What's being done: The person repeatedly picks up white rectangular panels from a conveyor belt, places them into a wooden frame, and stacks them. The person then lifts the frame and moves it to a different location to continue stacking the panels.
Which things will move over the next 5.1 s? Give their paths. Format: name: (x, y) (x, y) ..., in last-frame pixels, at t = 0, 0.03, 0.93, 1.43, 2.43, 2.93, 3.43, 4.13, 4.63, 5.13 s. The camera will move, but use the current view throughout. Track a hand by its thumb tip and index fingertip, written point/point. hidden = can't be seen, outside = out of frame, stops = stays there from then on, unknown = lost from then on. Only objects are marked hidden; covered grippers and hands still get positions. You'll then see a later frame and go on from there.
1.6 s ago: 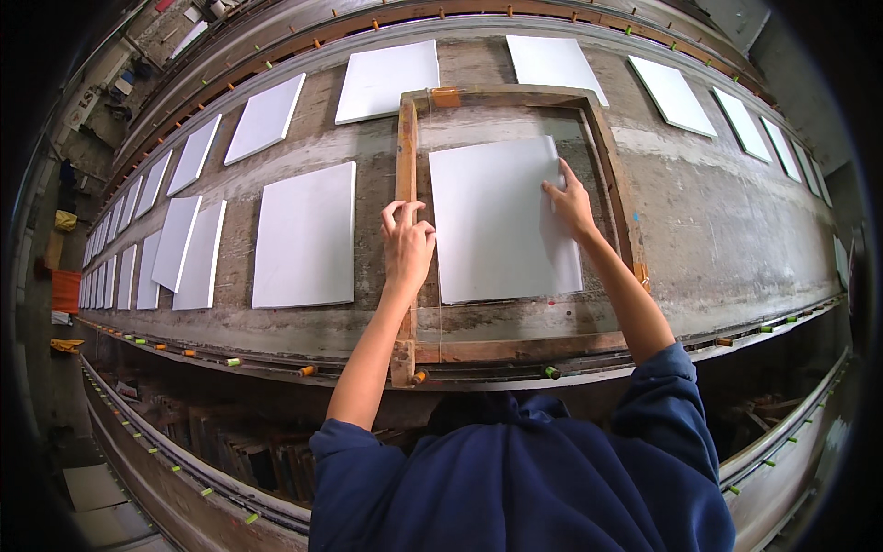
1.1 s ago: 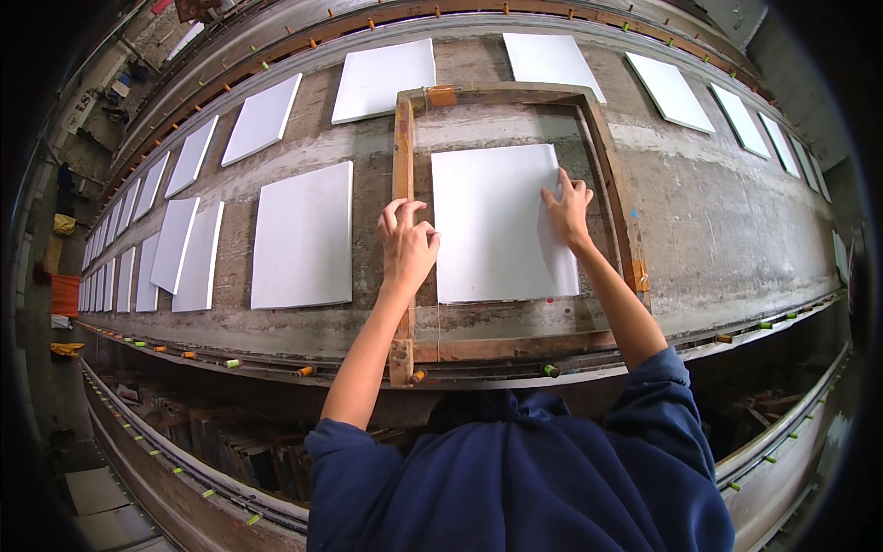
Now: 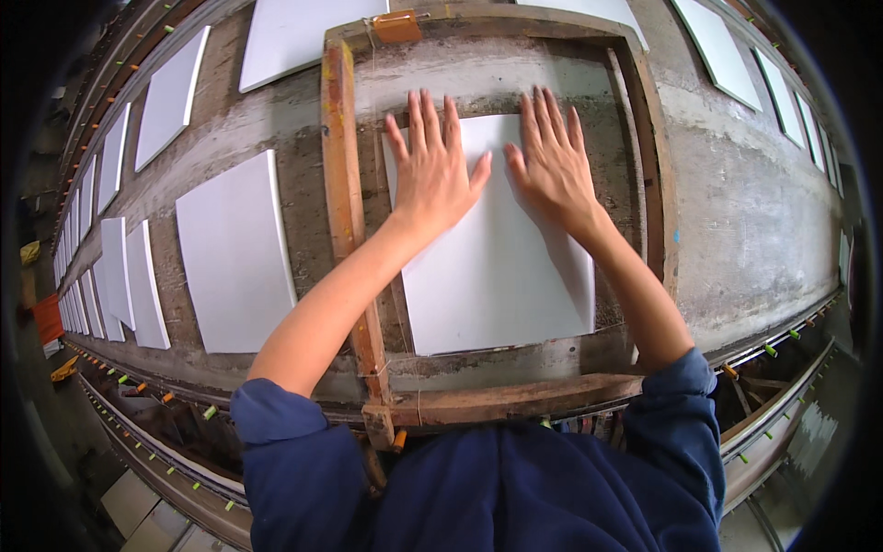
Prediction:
wooden frame: (499, 207) (499, 207) (499, 207) (515, 205) (704, 210) (701, 220) (701, 224) (719, 218) stops
left hand: (485, 154)/(445, 97) (485, 143)/(448, 89) (520, 311)/(498, 243) (372, 250)/(321, 203) (638, 231)/(657, 182) (628, 234)/(652, 203) (635, 232)/(647, 204) (429, 375)/(414, 356) (342, 382)/(326, 370) (201, 373)/(188, 363)
right hand: (514, 144)/(532, 96) (506, 135)/(522, 89) (511, 283)/(525, 232) (638, 241)/(678, 190) (753, 239)/(778, 207) (752, 241)/(772, 212) (754, 244)/(771, 219) (519, 372)/(519, 342) (423, 382)/(411, 356) (259, 367)/(235, 344)

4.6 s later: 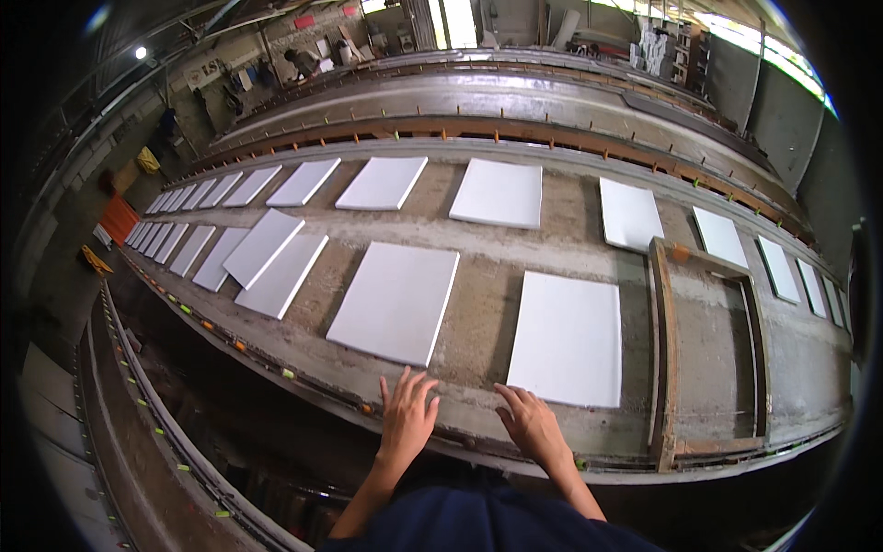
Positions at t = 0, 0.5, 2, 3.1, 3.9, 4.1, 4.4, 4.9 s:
white rectangular panel: (262, 247) (262, 247) (265, 242) (547, 364) (698, 382) (734, 392) (731, 369) (730, 349)
left hand: (435, 400)/(432, 384) (321, 339)/(318, 325) (253, 270)/(261, 269) (487, 370)/(499, 350) (655, 394)/(655, 340) (702, 394)/(701, 349) (699, 371)/(691, 336) (684, 348)/(685, 336)
right hand: (499, 413)/(501, 388) (404, 344)/(399, 321) (280, 256)/(289, 254) (590, 435)/(612, 426) (722, 439)/(729, 429) (751, 434)/(759, 425) (757, 394)/(766, 381) (761, 358)/(762, 346)

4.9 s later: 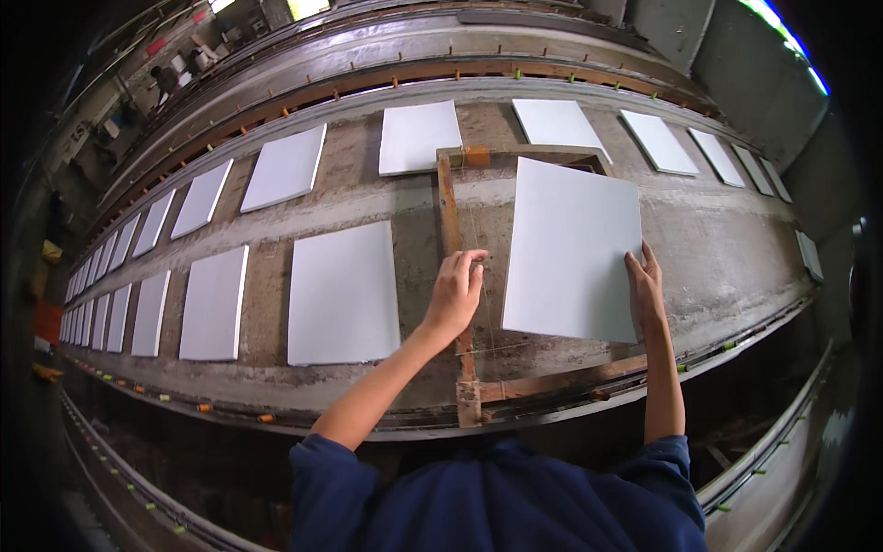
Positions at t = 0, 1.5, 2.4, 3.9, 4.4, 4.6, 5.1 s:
wooden frame: (546, 276) (546, 276) (546, 276) (546, 276) (555, 274) (596, 256) (680, 253)
white rectangular panel: (573, 251) (530, 269) (530, 273) (538, 269) stops
left hand: (480, 270)/(480, 255) (473, 282)/(467, 280) (498, 306)/(473, 280) (540, 328)/(520, 273) (456, 289)/(433, 235) (500, 265)/(485, 205) (619, 260)/(618, 214)
right hand: (625, 253)/(630, 236) (568, 253)/(581, 233) (572, 265)/(581, 242) (546, 295)/(556, 259) (639, 279)/(643, 235) (673, 258)/(678, 215) (718, 267)/(726, 236)

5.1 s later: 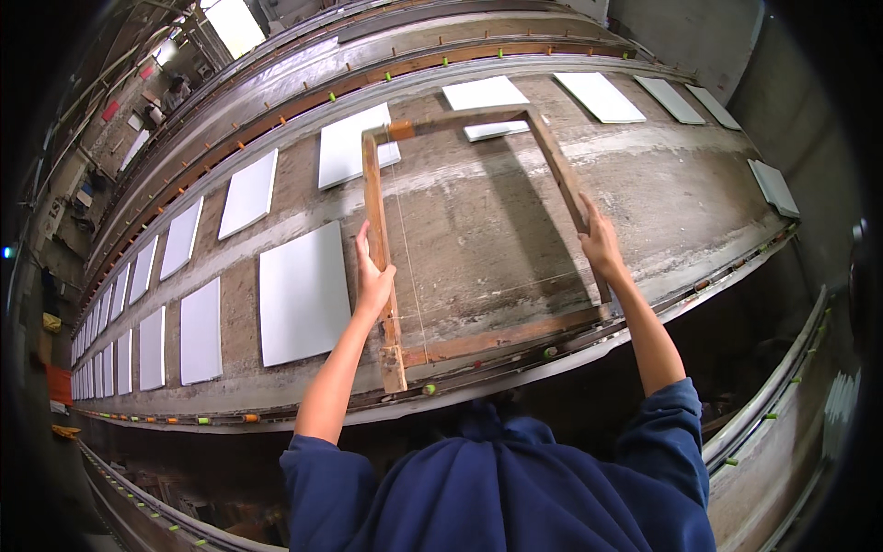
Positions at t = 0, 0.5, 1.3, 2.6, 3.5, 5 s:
left hand: (390, 267)/(367, 222) (405, 281)/(396, 246) (480, 271)/(480, 237) (679, 264)/(680, 246) (766, 202)/(760, 192) (770, 193)/(761, 193)
right hand: (585, 237)/(585, 194) (590, 240)/(587, 199) (595, 256)/(586, 217) (729, 232)/(726, 220) (788, 215)/(796, 214) (776, 200)/(788, 202)

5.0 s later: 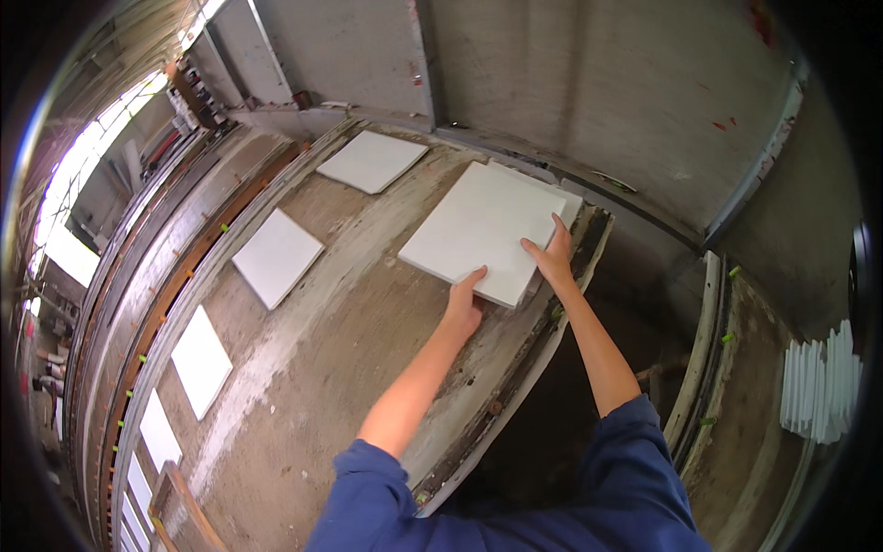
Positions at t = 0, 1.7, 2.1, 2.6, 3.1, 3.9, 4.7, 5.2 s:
white rectangular panel: (483, 232) (159, 534) (172, 549) (200, 551) outside outside outside outside
white rectangular panel: (483, 237) (283, 370) stops
left hand: (482, 266)/(477, 264) outside/(156, 551) outside outside outside outside outside outside
right hand: (520, 242)/(553, 213) (169, 508)/(152, 470) (171, 523)/(157, 491) (199, 529)/(188, 506) (215, 538)/(206, 516) (213, 531)/(199, 512) (217, 536)/(206, 519) (214, 542)/(198, 525)

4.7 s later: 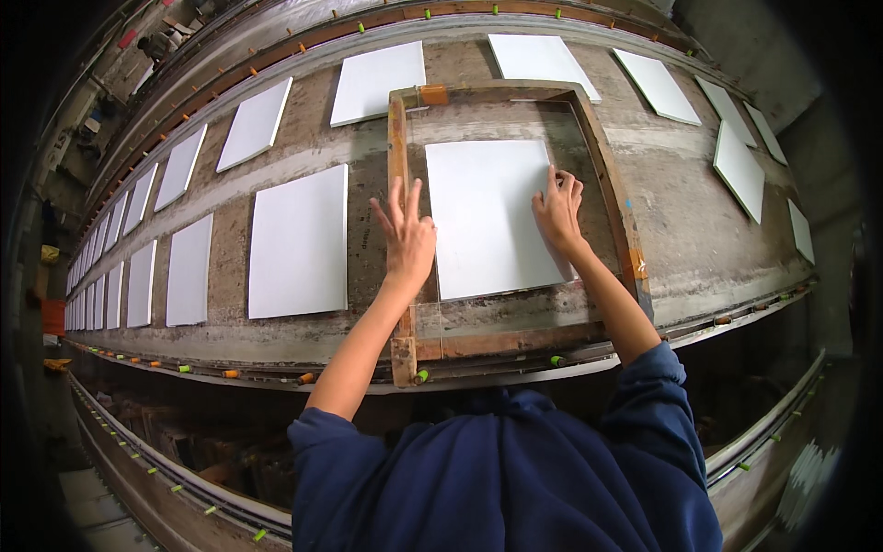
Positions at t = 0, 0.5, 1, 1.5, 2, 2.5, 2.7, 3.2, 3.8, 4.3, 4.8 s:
wooden frame: (512, 224) (512, 224) (512, 224) (512, 224) (512, 224) (564, 186) (624, 177) (641, 195) (668, 216) (666, 216) (661, 213)
left hand: (432, 229)/(426, 232) (480, 227)/(446, 189) (477, 137)/(453, 120) (500, 257)/(490, 216) (425, 234)/(402, 183) (448, 191)/(437, 124) (538, 186)/(530, 127) (562, 203)/(557, 159) (601, 224)/(609, 187) (647, 212)/(629, 179) (712, 177)/(705, 147)
right hand: (540, 197)/(556, 169) (526, 198)/(536, 164) (488, 146)/(492, 123) (508, 251)/(515, 209) (608, 224)/(616, 180) (651, 196)/(666, 154) (687, 196)/(699, 159) (691, 211)/(703, 176) (719, 224)/(720, 196) (718, 225)/(721, 197) (734, 209)/(745, 195)

